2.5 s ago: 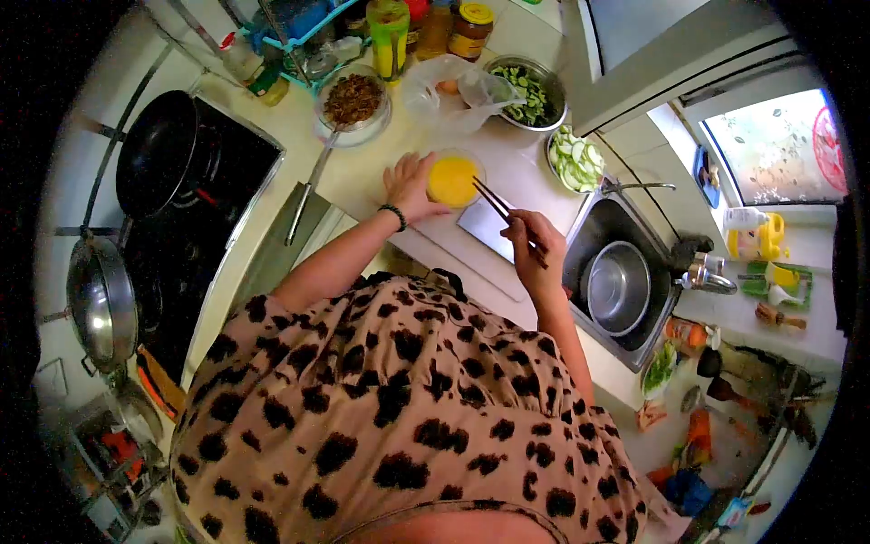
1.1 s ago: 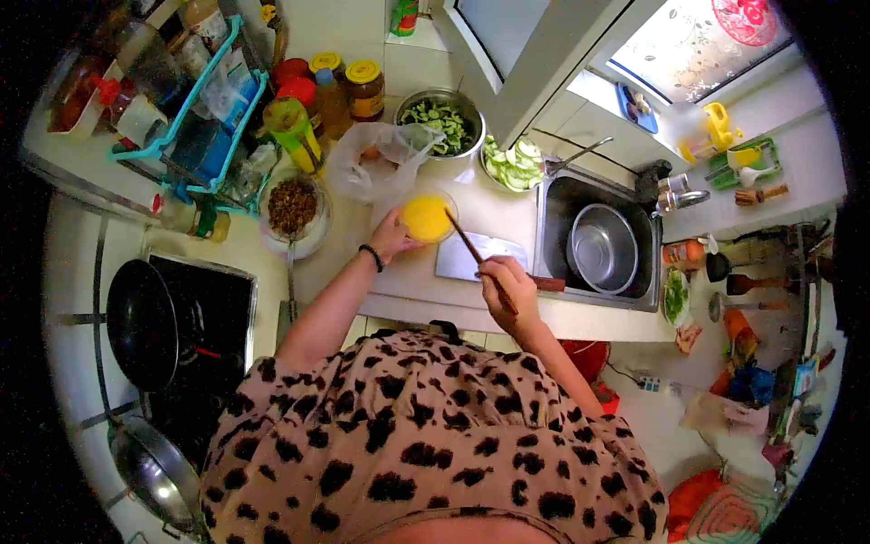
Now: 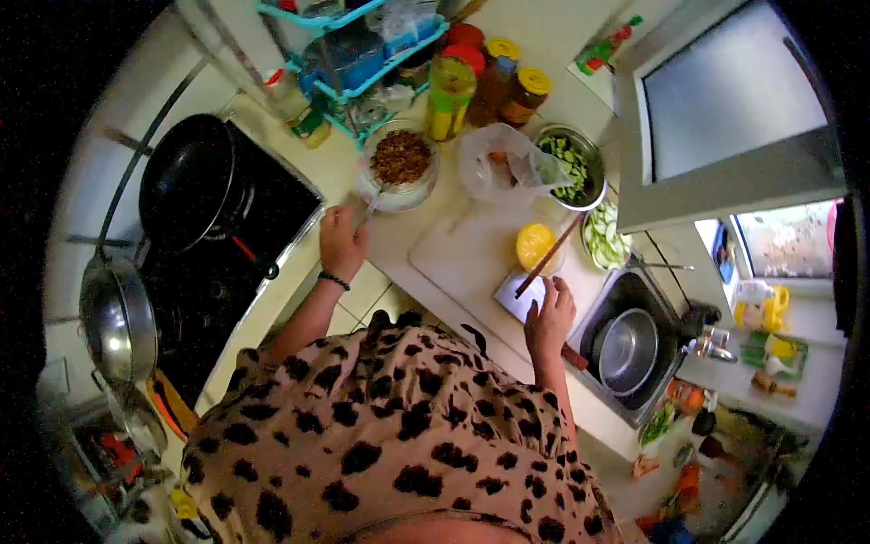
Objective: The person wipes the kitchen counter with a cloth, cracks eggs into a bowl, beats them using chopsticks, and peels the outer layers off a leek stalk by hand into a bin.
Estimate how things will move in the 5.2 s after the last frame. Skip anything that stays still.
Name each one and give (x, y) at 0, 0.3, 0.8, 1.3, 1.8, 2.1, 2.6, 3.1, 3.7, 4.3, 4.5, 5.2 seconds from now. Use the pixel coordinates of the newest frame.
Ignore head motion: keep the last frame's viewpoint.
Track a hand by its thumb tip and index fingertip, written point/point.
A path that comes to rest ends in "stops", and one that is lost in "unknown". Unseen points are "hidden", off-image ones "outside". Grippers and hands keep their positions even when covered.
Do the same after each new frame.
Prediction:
wire strainer with fried meat: (400, 159) (400, 160) (397, 173) (393, 158) (377, 132) (383, 145) (406, 149) (575, 258) (646, 327) (656, 326) (658, 329) (643, 322)
white dish with pink pattern: (401, 189) (401, 189) (401, 189) (401, 189) (401, 189) (399, 173) (436, 232) (659, 363) (624, 342) (641, 350) (641, 350) (621, 337)
left hand: (365, 228)/(362, 207) (359, 216)/(345, 203) (350, 246)/(345, 254) (323, 262)/(319, 275) (305, 234)/(300, 258) (309, 242)/(305, 268) (312, 259)/(308, 277) (495, 332)/(474, 352) (596, 382)/(587, 396) (609, 375)/(600, 388) (610, 376)/(601, 390) (593, 373)/(584, 387)
right hand: (541, 304)/(550, 277) (525, 311)/(528, 295) (513, 311)/(514, 302) (486, 266)/(483, 260) (468, 264)/(466, 257) (421, 190)/(429, 182) (475, 251)/(473, 246) (651, 378)/(657, 373) (628, 356)/(630, 351) (693, 342)/(686, 342) (696, 342)/(689, 345) (624, 344)/(627, 345)

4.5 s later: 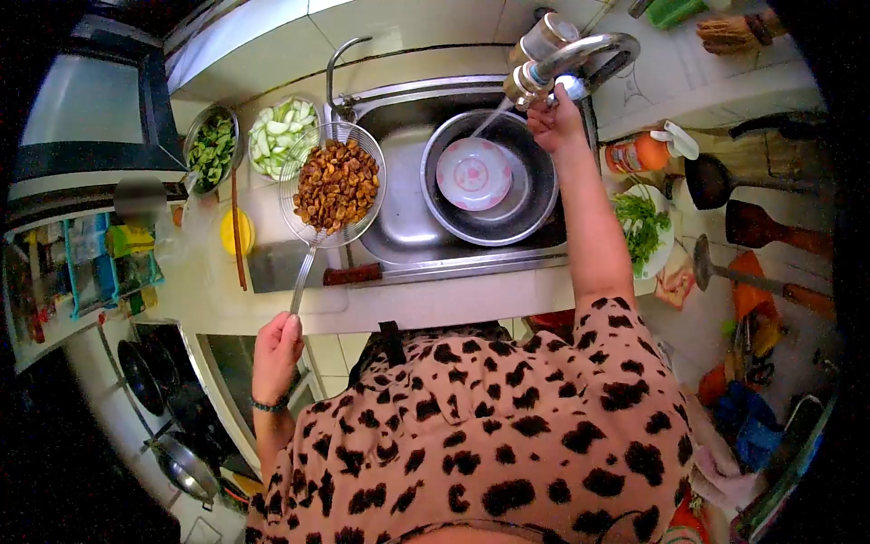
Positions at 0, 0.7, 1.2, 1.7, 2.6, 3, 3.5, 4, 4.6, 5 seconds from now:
wire strainer with fried meat: (334, 185) (313, 203) (319, 197) (288, 219) (151, 336) (161, 310) (168, 292) (169, 282) (175, 292) (175, 292)
white dish with pink pattern: (473, 174) (472, 172) (472, 166) (486, 190) (201, 312) (196, 274) (212, 257) (180, 284) stops
left hand: (294, 317)/(297, 340) (286, 324)/(288, 345) (280, 328)/(283, 350) (258, 339)/(262, 353) (180, 410)/(191, 418) (185, 367)/(196, 373) (190, 345)/(200, 350) (208, 326)/(212, 327) (245, 348)/(249, 347) (401, 473)/(409, 473)
right hand: (561, 81)/(545, 97) (499, 169)/(511, 164) (505, 163)/(513, 151) (519, 160)/(524, 150) (205, 286)/(212, 281) (200, 262)/(201, 255) (222, 247)/(220, 240) (196, 307)/(202, 301) (232, 365)/(235, 362) (255, 437)/(253, 435)

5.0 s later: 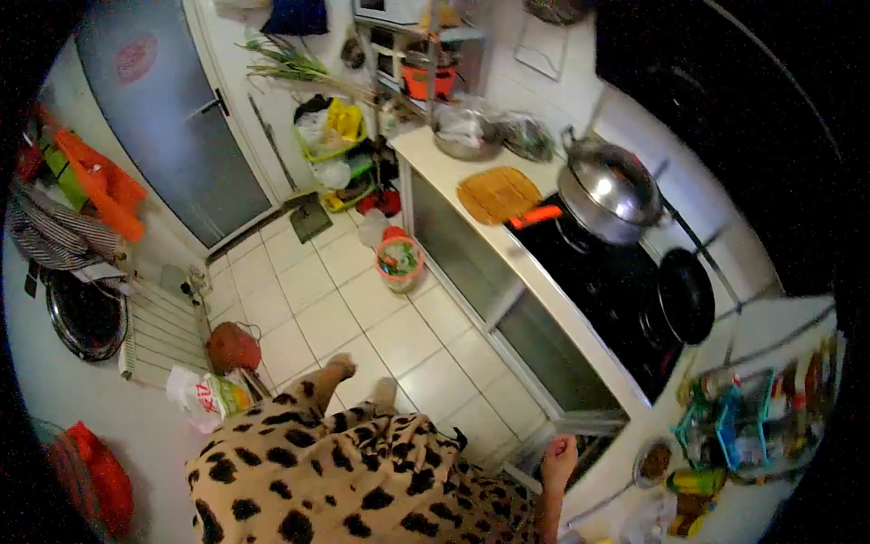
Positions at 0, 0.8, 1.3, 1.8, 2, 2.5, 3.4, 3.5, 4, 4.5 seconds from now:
leek stalk: hidden hidden hidden (312, 66) (299, 53) (304, 0) (409, 126) (411, 144) (429, 215) (409, 146)
left hand: (356, 369)/(347, 370) (283, 277)/(281, 283) (259, 234)/(258, 241) (271, 107)/(272, 109) (286, 87)/(288, 87) (302, 20)/(300, 14) (390, 127)/(390, 131) (385, 149)/(388, 150) (386, 216)/(388, 217) (396, 150)/(404, 151)
right hand: (551, 442)/(554, 442) (389, 175)/(391, 174) (320, 67)/(319, 67) (319, 67)/(314, 61) (305, 52)/(300, 49) outside (417, 113)/(422, 112) (419, 129)/(423, 129) (428, 136)/(435, 138) (418, 130)/(425, 134)

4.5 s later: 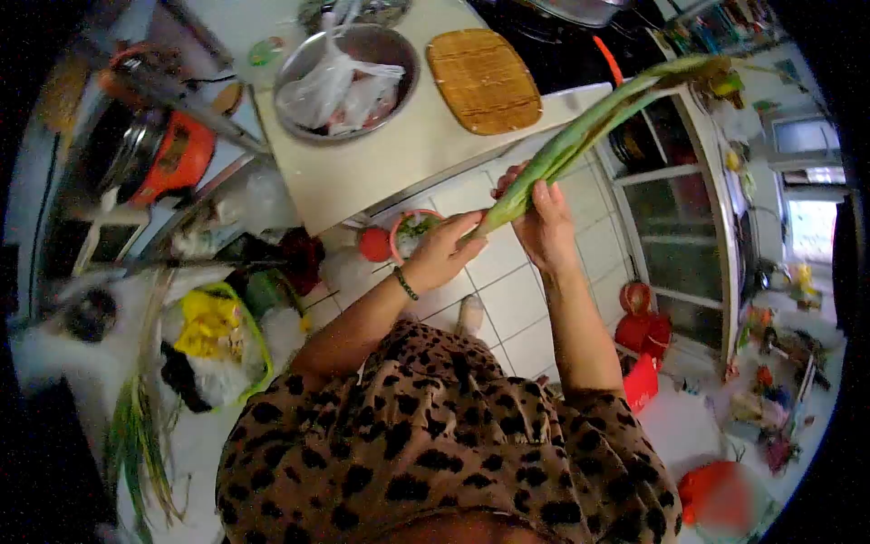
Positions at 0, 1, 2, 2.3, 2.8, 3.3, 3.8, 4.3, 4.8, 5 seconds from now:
leek stalk: (514, 204) (262, 332) (369, 323) (394, 296) (375, 340) (382, 302) (375, 297) (380, 297) (376, 300) (373, 301)
pale dry leek peel: hidden (462, 228) (406, 246) (419, 235) (426, 228) (415, 229) (398, 226) stops
left hand: (461, 229)/(465, 213) (231, 349)/(250, 339) (390, 290)/(394, 295) (406, 285)/(403, 296) (407, 293)/(408, 289) (391, 273)/(394, 284) (381, 266)/(379, 276) (385, 259)/(385, 269) (381, 269)/(380, 278) (381, 268)/(380, 278)
right hand: (523, 178)/(505, 163) (498, 218)/(483, 218) (376, 312)/(374, 318) (424, 248)/(429, 258) (418, 237)/(423, 231) (419, 212)/(420, 208) (412, 241)/(413, 237) (394, 259)/(395, 250) (417, 228)/(418, 228) (421, 232)/(423, 230)

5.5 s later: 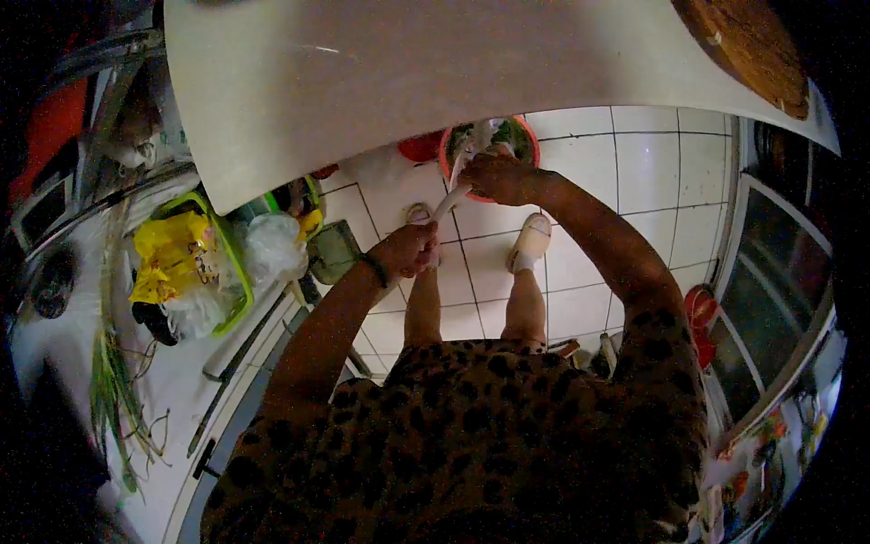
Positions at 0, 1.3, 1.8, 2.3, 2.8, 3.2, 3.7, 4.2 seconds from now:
leek stalk: (430, 231) (429, 252) (388, 291) outside hidden hidden hidden hidden
pale dry leek peel: (478, 139) (500, 151) (479, 141) outside hidden hidden hidden hidden
left hand: (434, 223)/(427, 247) (414, 272)/(418, 266) (390, 266)/(392, 293) unknown
right hand: (481, 185)/(463, 179) (492, 217)/(476, 204) (489, 175)/(484, 153) (519, 540)/(506, 508) unknown

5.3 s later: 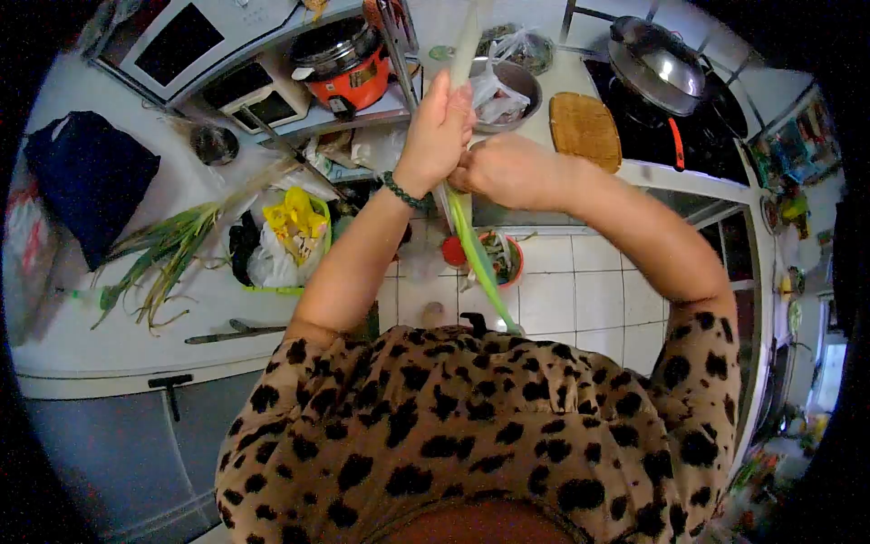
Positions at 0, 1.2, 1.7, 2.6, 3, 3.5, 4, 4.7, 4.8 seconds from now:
leek stalk: (455, 136) (423, 113) (311, 120) (286, 101) (289, 154) (334, 250) (337, 242) (351, 235) (355, 233)
long green leek leaf: hidden (534, 267) (500, 151) (529, 126) (546, 248) (504, 233) (498, 242) (491, 267) (496, 258)
left hand: (457, 77)/(458, 87) (380, 69)/(416, 82) (219, 84)/(260, 93) (275, 75)/(298, 60) (289, 134)/(302, 128) (307, 220)/(317, 220) (314, 213)/(321, 212) (332, 209)/(340, 207) (336, 208)/(344, 206)
right hand: (481, 179)/(479, 173) (465, 161)/(471, 152) (566, 149)/(559, 156) (584, 194)/(590, 186) (577, 261)/(572, 257) (492, 256)/(497, 248) (497, 246)/(501, 244) (533, 270)/(535, 265) (537, 255)/(538, 253)

